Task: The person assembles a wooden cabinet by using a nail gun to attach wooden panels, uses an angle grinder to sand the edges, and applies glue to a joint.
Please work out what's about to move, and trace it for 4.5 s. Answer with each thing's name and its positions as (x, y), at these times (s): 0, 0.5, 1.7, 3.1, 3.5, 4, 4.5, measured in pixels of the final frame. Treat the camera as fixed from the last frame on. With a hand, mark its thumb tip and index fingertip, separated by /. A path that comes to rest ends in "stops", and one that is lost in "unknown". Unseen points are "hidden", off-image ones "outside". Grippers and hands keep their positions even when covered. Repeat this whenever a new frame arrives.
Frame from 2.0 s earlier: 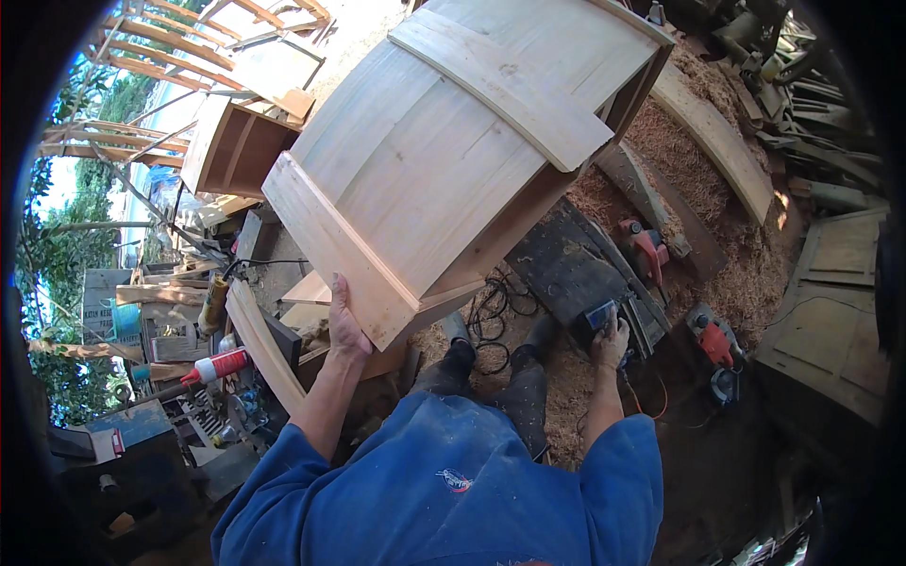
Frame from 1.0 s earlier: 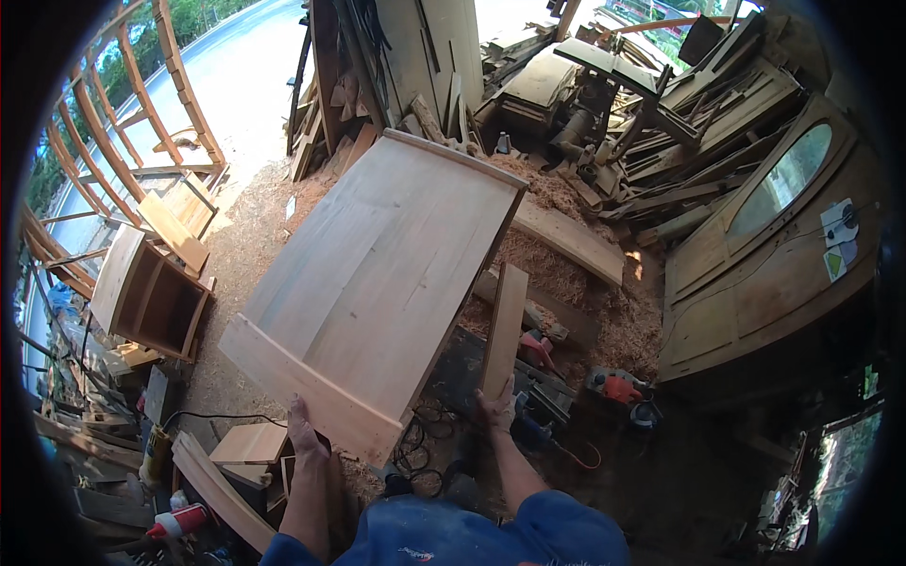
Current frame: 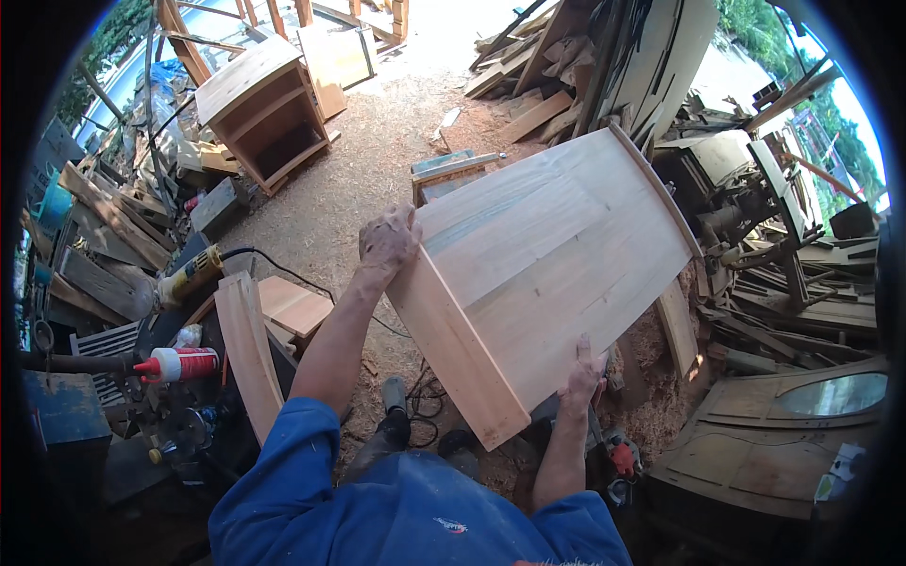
yellow angle grinder: (187, 279) (187, 279) (209, 263) (606, 525) (612, 540) (585, 513) (514, 470)
left hand: (420, 227)/(410, 215) (413, 264)/(394, 247) (182, 245)/(195, 253) (554, 556)/(558, 518) (558, 540)/(552, 528) (529, 494)/(522, 500) (479, 491)/(492, 470)
right hand: (587, 336)/(596, 333) (603, 319)/(605, 316) (556, 428)/(583, 405) (634, 532)/(630, 497) (636, 540)/(643, 514) (604, 510)/(633, 486) (508, 455)/(563, 423)

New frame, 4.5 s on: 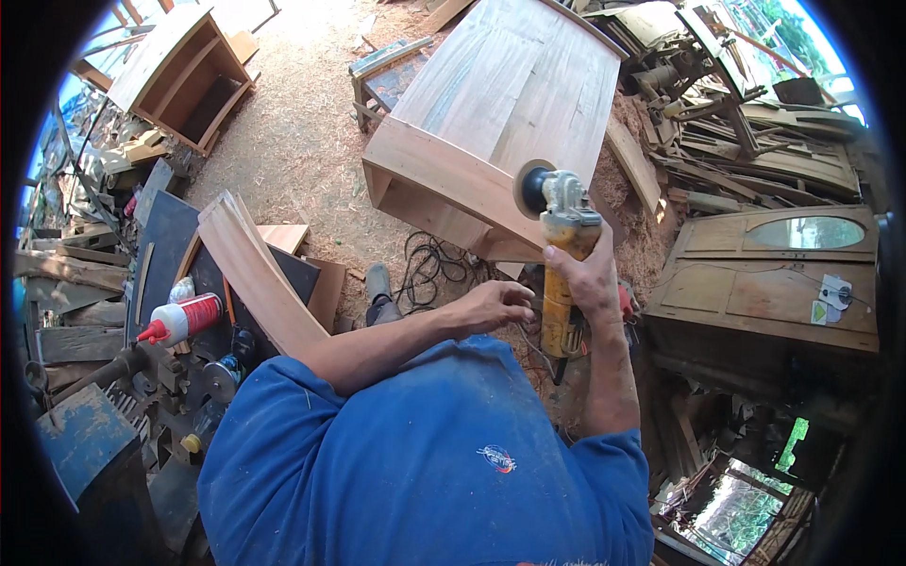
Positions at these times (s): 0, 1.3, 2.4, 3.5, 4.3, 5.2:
yellow angle grinder: (563, 262) (503, 202) (564, 248) (562, 240) (503, 210) (496, 211)
left hand: (532, 308)/(530, 293) (380, 175)/(379, 172) (382, 178)/(378, 177) (372, 178)/(368, 175) stops
right hand: (553, 250)/(586, 215) (483, 221)/(537, 180) (549, 255)/(602, 228) (533, 263)/(588, 231) (493, 246)/(552, 199) (476, 248)/(531, 201)

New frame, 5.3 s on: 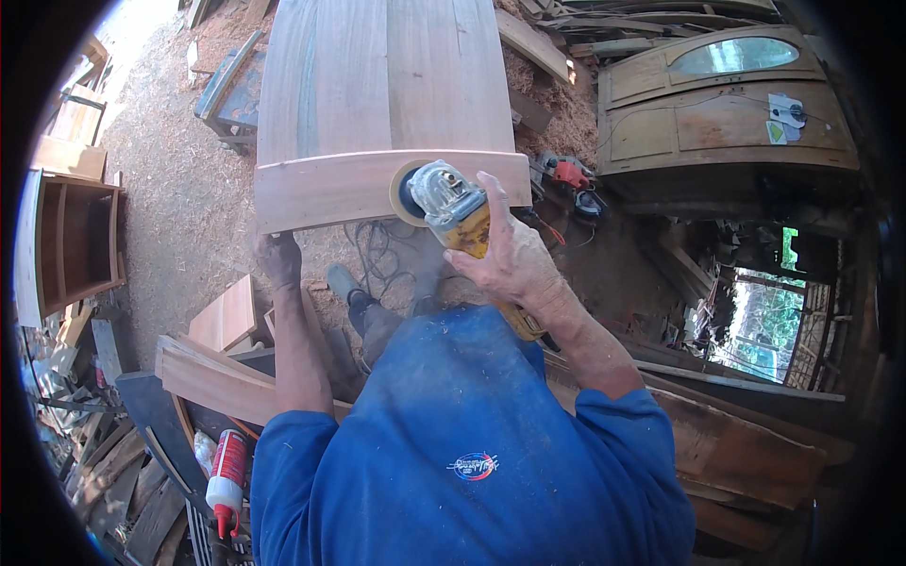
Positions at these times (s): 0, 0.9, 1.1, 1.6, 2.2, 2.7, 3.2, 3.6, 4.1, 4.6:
yellow angle grinder: (467, 233) (413, 236) (307, 247) (410, 242) (560, 256) (554, 240) (315, 218) (412, 219) (551, 230) (586, 224)
right hand: (455, 254)/(489, 175) (406, 264)/(430, 165) (311, 275)/(310, 176) (406, 269)/(425, 179) (541, 255)/(580, 205) (537, 234)/(572, 178) (315, 251)/(321, 155) (405, 243)/(423, 153) (529, 230)/(567, 175) (568, 208)/(603, 172)

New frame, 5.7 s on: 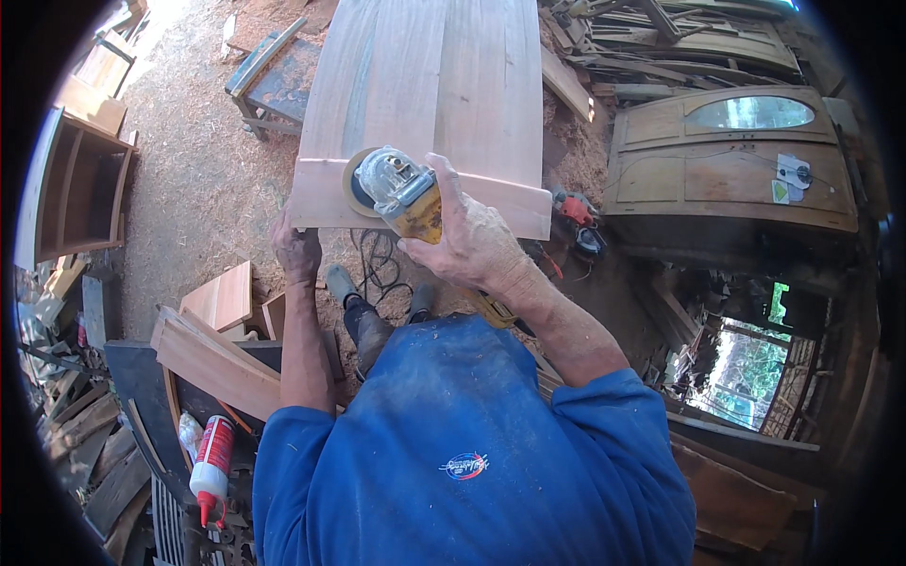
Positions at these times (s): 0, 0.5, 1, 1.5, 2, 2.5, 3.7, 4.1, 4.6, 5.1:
yellow angle grinder: (425, 219) (515, 238) (573, 262) (622, 268) (621, 228) (623, 203) (502, 193) (526, 145) (509, 162) (519, 107)
left hand: (315, 216)/(304, 200) (304, 222)/(300, 217) (295, 221)/(292, 217) (305, 169)/(277, 145) (537, 159)/(495, 116) (461, 221)/(425, 228) (351, 257)/(344, 239) stops
right hand: (412, 243)/(440, 160) (496, 251)/(532, 186) (557, 255)/(596, 215) (625, 249)/(643, 235) (618, 219)/(624, 196) (622, 196)/(624, 166) (515, 218)/(491, 144) (530, 168)/(521, 99) (516, 181)/(504, 108) (522, 133)/(518, 74)

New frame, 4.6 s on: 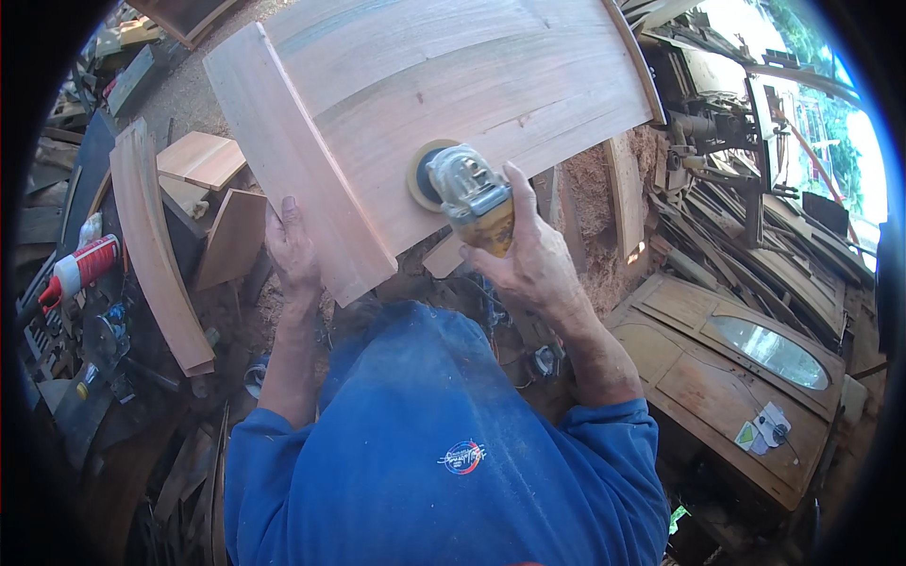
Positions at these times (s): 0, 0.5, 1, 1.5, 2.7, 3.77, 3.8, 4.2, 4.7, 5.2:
yellow angle grinder: (484, 219) (546, 176) (638, 244) (594, 305) (655, 192) (614, 8) (615, 12) (621, 32) (636, 71) (654, 132)
left hand: (286, 198)/(294, 182) (286, 201)/(289, 182) (403, 228)/(366, 170) (462, 307)/(465, 258) (515, 59)/(495, 17) (529, 76)/(511, 27) (528, 76)/(510, 28) unknown
right hand: (476, 243)/(524, 163) (526, 203)/(573, 145) (653, 221)/(678, 217) (611, 292)/(629, 277) (663, 163)/(685, 157) outside outside outside/(643, 9) (631, 35)/(663, 51) (653, 99)/(682, 115)

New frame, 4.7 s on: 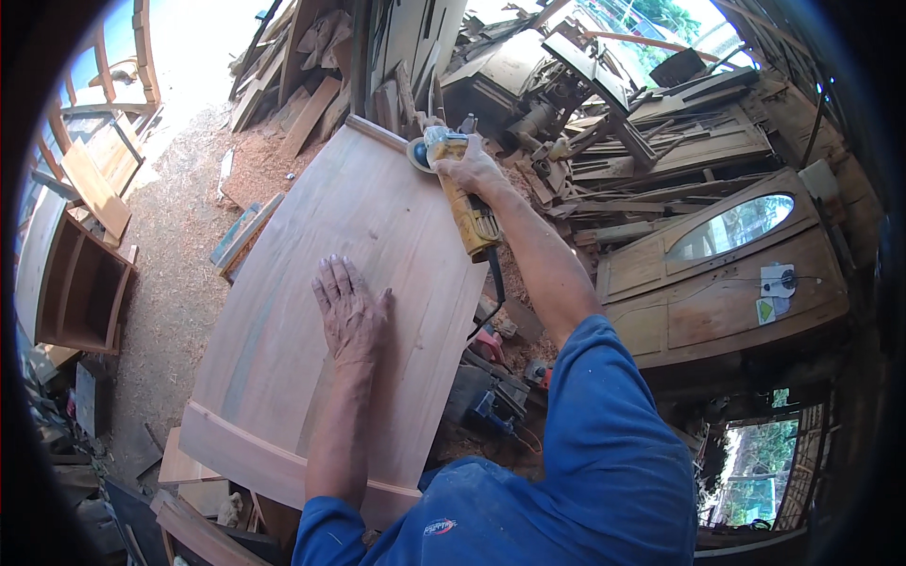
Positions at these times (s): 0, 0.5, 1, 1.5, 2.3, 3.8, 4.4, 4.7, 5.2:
yellow angle grinder: (463, 192) (512, 228) (573, 271) (436, 154) (468, 178) (582, 414) (563, 412) (508, 413) (552, 510)
left hand: (387, 292)/(344, 260) (384, 294)/(339, 261) (385, 291)/(340, 260) (390, 292)/(346, 259) (393, 292)/(351, 257) (573, 465)/(599, 445) (554, 464)/(529, 436) (511, 463)/(493, 436) (493, 498)/(495, 474)
right hand: (437, 168)/(469, 146) (492, 206)/(522, 186) (563, 245)/(588, 236) (407, 128)/(438, 107) (440, 157)/(470, 135) (593, 384)/(564, 387) (572, 415)/(533, 410) (498, 438)/(498, 413) (549, 508)/(544, 504)

